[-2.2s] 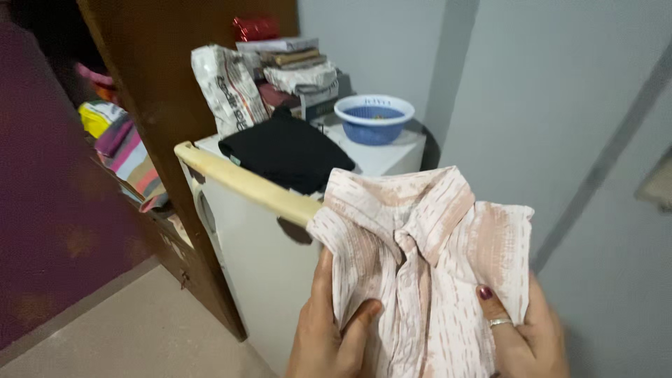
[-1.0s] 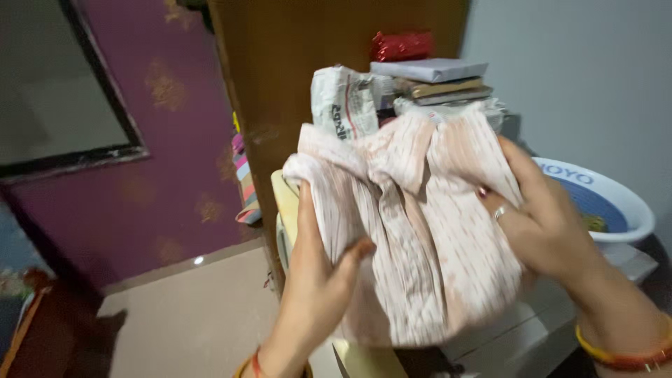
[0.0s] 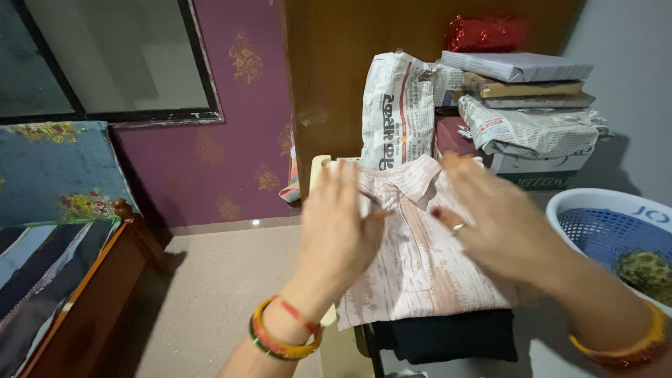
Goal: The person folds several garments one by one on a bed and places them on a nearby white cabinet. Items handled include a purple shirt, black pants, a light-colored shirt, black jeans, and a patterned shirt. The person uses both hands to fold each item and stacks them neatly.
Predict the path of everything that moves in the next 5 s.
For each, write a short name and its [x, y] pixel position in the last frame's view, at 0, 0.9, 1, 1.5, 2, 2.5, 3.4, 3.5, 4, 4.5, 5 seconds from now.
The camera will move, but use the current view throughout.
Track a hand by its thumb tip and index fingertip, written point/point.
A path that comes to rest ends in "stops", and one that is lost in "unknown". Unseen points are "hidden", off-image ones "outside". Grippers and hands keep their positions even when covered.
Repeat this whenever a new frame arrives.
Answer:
left hand: [382, 215]/[349, 166] [409, 257]/[368, 205] [410, 260]/[368, 205] [398, 283]/[347, 208] [357, 303]/[300, 220] [295, 327]/[237, 244] outside outside unknown
right hand: [437, 210]/[449, 159] [420, 247]/[434, 197] [421, 250]/[437, 198] [411, 263]/[430, 202] [365, 256]/[387, 192] [314, 275]/[341, 199] outside outside outside outside outside

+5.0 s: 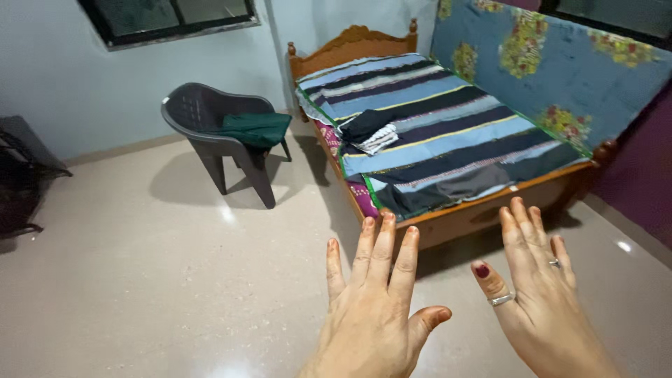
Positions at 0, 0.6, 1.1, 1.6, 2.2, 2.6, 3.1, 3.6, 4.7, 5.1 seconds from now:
left hand: [449, 315]/[407, 233] [379, 287]/[338, 218] [326, 226]/[297, 173] [341, 178]/[320, 136] [356, 142]/[340, 108] [352, 119]/[345, 89] [378, 101]/[373, 75] [406, 104]/[404, 86] [410, 139]/[413, 132] [404, 180]/[404, 174]
right hand: [479, 269]/[508, 212] [406, 252]/[425, 204] [355, 200]/[370, 162] [359, 160]/[372, 132] [367, 140]/[380, 116] [362, 115]/[380, 98] [395, 104]/[413, 90] [422, 110]/[440, 101] [424, 146]/[441, 149] [418, 183]/[432, 189]

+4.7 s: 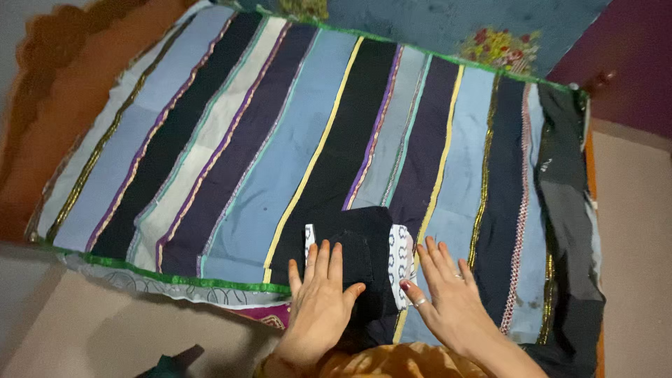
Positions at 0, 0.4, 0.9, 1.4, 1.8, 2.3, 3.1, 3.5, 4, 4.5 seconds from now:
folded black jeans: [357, 268] [357, 268] [355, 237] [358, 238] [357, 236] [364, 244] [446, 283] outside hidden hidden
left hand: [361, 285]/[336, 243] [343, 271]/[325, 252] [338, 268]/[311, 253] [340, 261]/[317, 252] [344, 263]/[321, 255] [351, 260]/[339, 255] [390, 279]/[387, 261] [483, 318]/[467, 281] outside/[546, 292] outside
right hand: [408, 284]/[423, 244] [372, 263]/[386, 244] [365, 266]/[387, 251] [367, 258]/[382, 253] [368, 257]/[378, 259] [380, 260]/[389, 250] [446, 266]/[452, 246] [554, 305]/[580, 281] outside outside

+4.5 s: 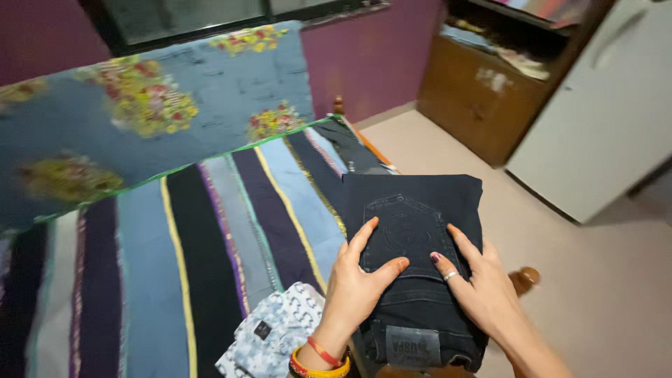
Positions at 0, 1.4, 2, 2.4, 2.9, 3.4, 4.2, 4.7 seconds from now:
folded black jeans: [414, 268] outside outside outside outside outside outside outside
left hand: [406, 263]/[373, 219] outside outside outside outside outside outside outside
right hand: [438, 259]/[453, 227] outside outside outside outside outside outside outside

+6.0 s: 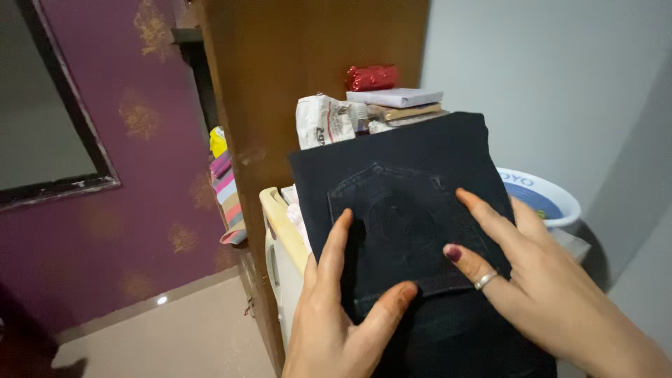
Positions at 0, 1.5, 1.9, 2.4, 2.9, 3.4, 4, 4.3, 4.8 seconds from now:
folded black jeans: [415, 257] [362, 200] [352, 205] stops
left hand: [410, 292]/[344, 217] [354, 208]/[311, 190] [360, 200]/[322, 179] [361, 213]/[334, 198] [352, 219]/[325, 203] [352, 218]/[317, 187] [342, 225]/[306, 188] [332, 233]/[294, 195] [291, 262]/[251, 224]
right hand: [449, 253]/[463, 201] [372, 197]/[376, 181] [380, 198]/[381, 177] [375, 219]/[371, 196] [367, 224]/[360, 200] [367, 212]/[364, 184] [355, 218]/[352, 183] [342, 223]/[339, 185] [303, 247]/[300, 206]

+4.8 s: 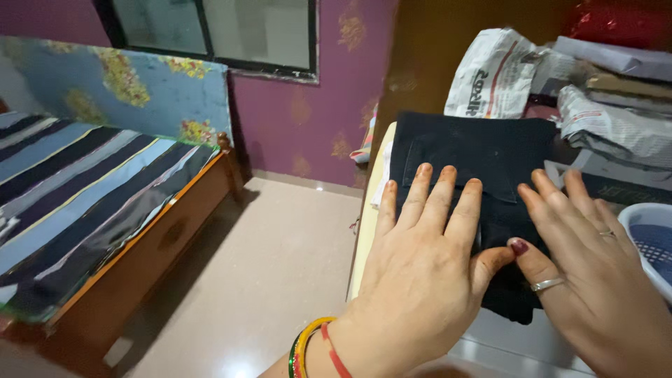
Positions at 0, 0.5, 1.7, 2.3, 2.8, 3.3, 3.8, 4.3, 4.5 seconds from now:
left hand: [505, 257]/[470, 185] [388, 277]/[356, 203] outside outside outside outside outside outside outside
right hand: [515, 243]/[531, 189] [417, 261]/[440, 201] outside outside outside outside outside outside outside

